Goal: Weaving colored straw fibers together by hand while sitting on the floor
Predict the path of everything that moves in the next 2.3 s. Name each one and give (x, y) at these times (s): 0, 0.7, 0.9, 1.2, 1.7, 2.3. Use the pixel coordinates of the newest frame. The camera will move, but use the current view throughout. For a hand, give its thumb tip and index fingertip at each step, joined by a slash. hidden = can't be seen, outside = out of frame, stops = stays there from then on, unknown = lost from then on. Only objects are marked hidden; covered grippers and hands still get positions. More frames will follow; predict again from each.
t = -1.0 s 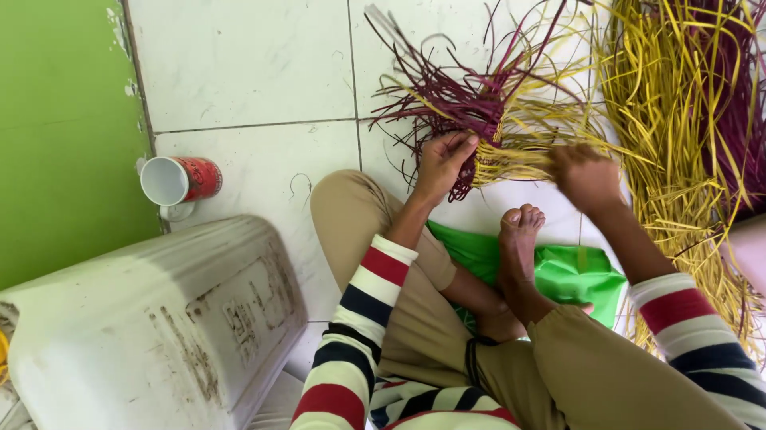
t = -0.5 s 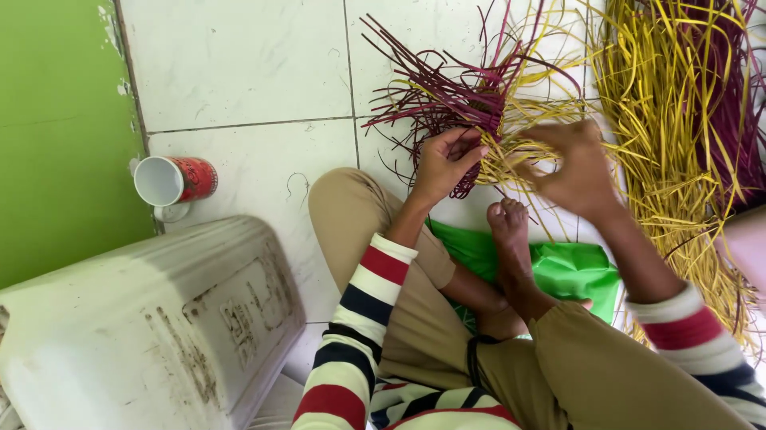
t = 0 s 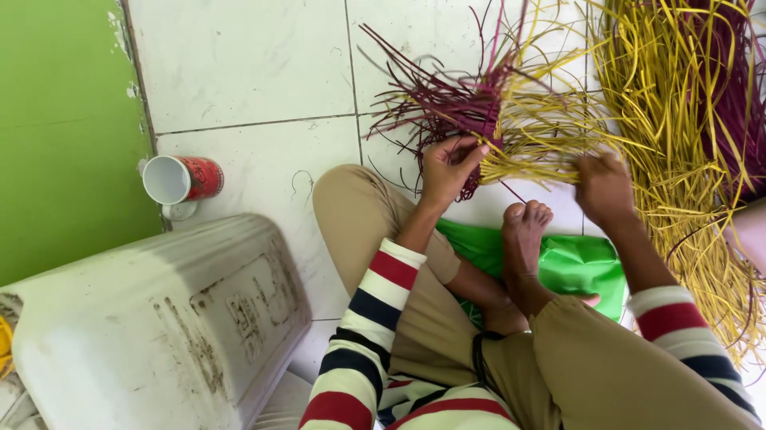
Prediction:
maroon and yellow straw weaving: (485, 136) (485, 147) (489, 148) (487, 161) (476, 157) (477, 151)
left hand: (485, 148)/(480, 140) (495, 165)/(485, 156) (503, 165)/(493, 156) (499, 185)/(484, 174) (486, 168)/(476, 157) (481, 157)/(479, 150)
right hand: (579, 181)/(573, 169) (500, 176)/(504, 169) (513, 173)/(519, 164) (585, 169)/(583, 159) (489, 171)/(492, 165) (490, 149)/(490, 145)

